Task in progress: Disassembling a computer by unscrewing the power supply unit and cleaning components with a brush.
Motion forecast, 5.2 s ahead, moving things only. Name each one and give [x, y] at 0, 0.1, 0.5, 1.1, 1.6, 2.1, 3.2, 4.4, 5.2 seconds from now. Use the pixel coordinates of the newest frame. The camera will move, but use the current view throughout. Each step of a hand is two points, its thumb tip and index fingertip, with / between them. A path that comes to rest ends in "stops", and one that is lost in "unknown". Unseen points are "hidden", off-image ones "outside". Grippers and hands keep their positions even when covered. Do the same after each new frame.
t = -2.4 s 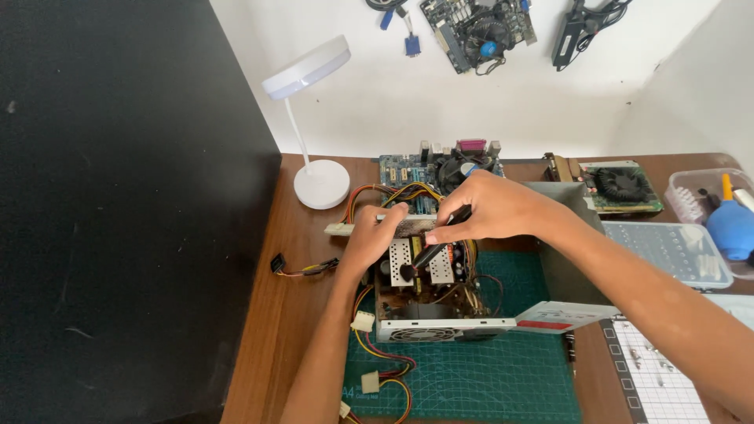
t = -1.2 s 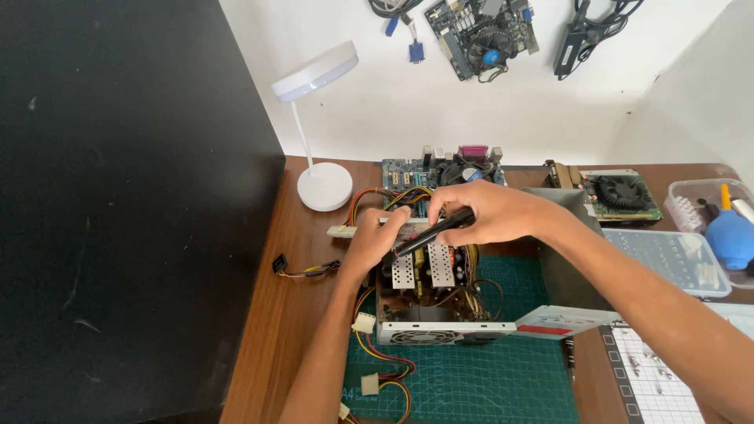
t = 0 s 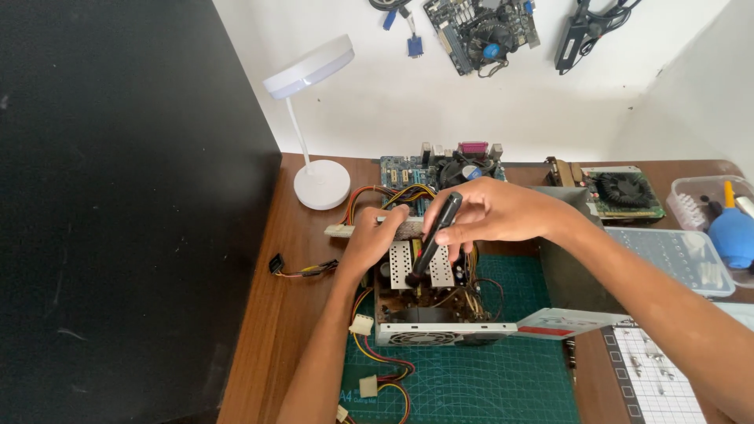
black cleaning brush: [435, 238] [433, 222] [454, 211] [448, 233] [446, 217] [454, 236] [445, 233] [446, 208] [446, 211]
right hand: [443, 243]/[418, 229] [443, 227]/[424, 214] [447, 206]/[439, 198] [444, 233]/[436, 223] [445, 224]/[434, 211] [448, 236]/[436, 231] [441, 226]/[423, 230] [439, 208]/[432, 205] [438, 213]/[424, 210]

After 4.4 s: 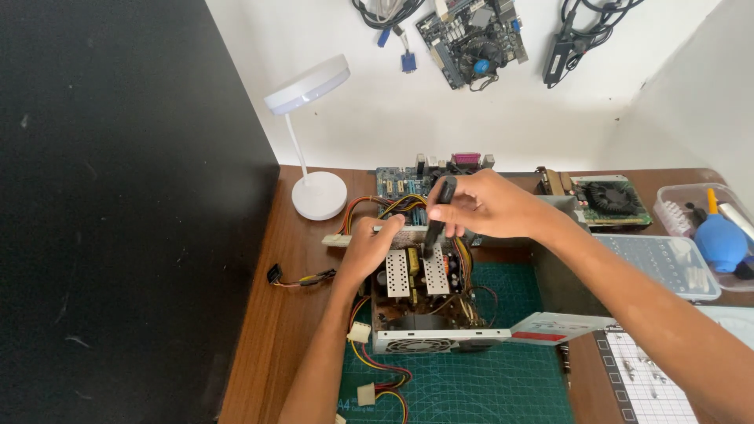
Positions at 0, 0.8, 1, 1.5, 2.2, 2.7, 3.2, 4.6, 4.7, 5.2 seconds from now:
black cleaning brush: [439, 218] [439, 220] [446, 231] [452, 234] [450, 237] [454, 246] [458, 237] [443, 230] [440, 241] [441, 244]
right hand: [432, 217]/[425, 214] [432, 222]/[419, 219] [435, 232]/[424, 232] [441, 233]/[432, 236] [440, 241]/[429, 236] [445, 245]/[443, 242] [447, 235]/[451, 241] [427, 237]/[421, 234] [430, 242]/[428, 242] [425, 251]/[426, 248]

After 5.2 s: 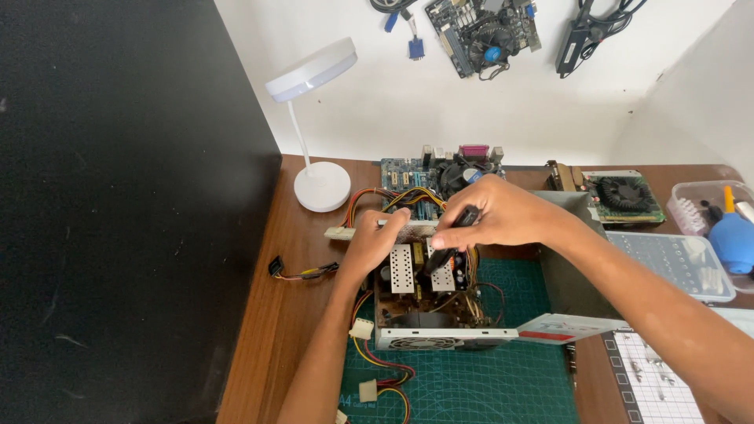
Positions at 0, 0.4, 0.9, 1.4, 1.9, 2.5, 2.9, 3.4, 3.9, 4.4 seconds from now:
black cleaning brush: [449, 240] [444, 257] [439, 243] [438, 243] [439, 260] [440, 261] [447, 266] [443, 274] [446, 273] [456, 268]
right hand: [433, 247]/[434, 244] [434, 270]/[423, 261] [435, 256]/[423, 238] [439, 246]/[428, 230] [434, 267]/[421, 257] [440, 274]/[423, 260] [441, 276]/[424, 265] [437, 286]/[423, 282] [437, 285]/[425, 284] [437, 260]/[441, 269]

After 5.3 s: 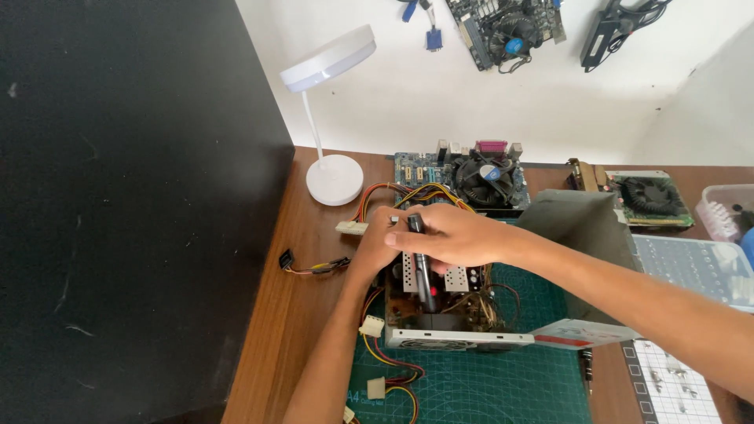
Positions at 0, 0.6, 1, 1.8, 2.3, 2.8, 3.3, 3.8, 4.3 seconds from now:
black cleaning brush: [422, 263] [434, 271] [421, 263] [435, 272] [431, 227] [429, 245] [426, 243] [420, 240] [424, 233]
right hand: [397, 244]/[410, 254] [397, 251]/[410, 261] [396, 247]/[407, 258] [404, 252]/[390, 246] [410, 225]/[411, 222] [402, 257]/[407, 249] [403, 247]/[395, 244] [401, 246]/[396, 243] [410, 229]/[406, 230]

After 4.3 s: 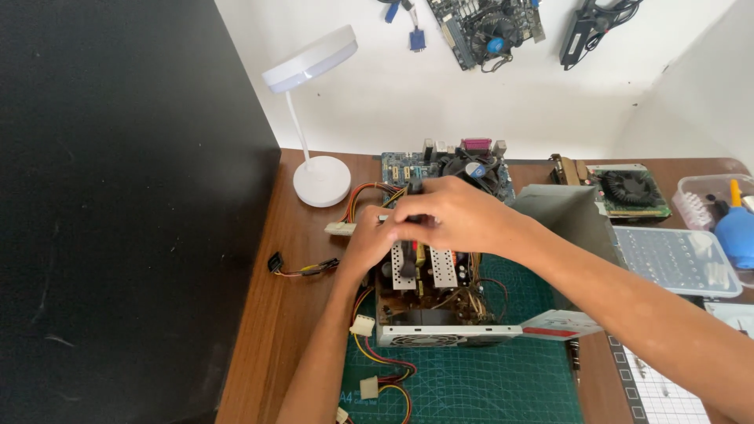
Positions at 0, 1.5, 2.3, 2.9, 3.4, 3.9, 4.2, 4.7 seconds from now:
black cleaning brush: [411, 231] [429, 232] [426, 205] [427, 223] [435, 222] [437, 224] [430, 215] [430, 209]
right hand: [397, 228]/[393, 229] [396, 221]/[411, 227] [404, 200]/[416, 198] [401, 219]/[409, 214] [405, 231]/[411, 219] [404, 237]/[405, 225] [409, 218]/[417, 216] [414, 207]/[424, 209]

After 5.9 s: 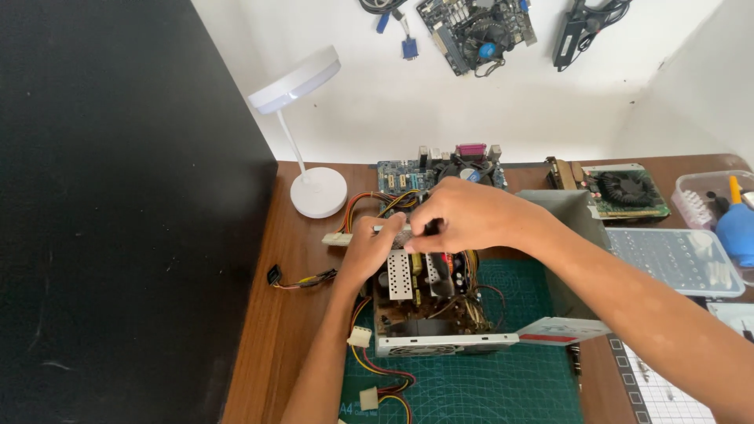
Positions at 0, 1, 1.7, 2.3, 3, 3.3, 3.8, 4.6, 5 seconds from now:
black cleaning brush: [437, 256] [406, 240] [399, 245] [401, 235] [408, 232] [407, 231] [407, 218] [418, 219] [417, 217]
left hand: [401, 211]/[381, 247] [400, 206]/[385, 249] [397, 212]/[387, 251] [399, 208]/[384, 251] [394, 209]/[387, 250] [397, 208]/[385, 250] [388, 208]/[383, 250] [384, 208]/[396, 212] [386, 218]/[389, 205]
right hand: [412, 242]/[420, 251] [402, 248]/[394, 236] [393, 250]/[380, 244] [391, 232]/[389, 235] [403, 232]/[398, 235] [400, 228]/[399, 230] [400, 224]/[400, 224] [407, 225]/[415, 227] [406, 223]/[414, 225]

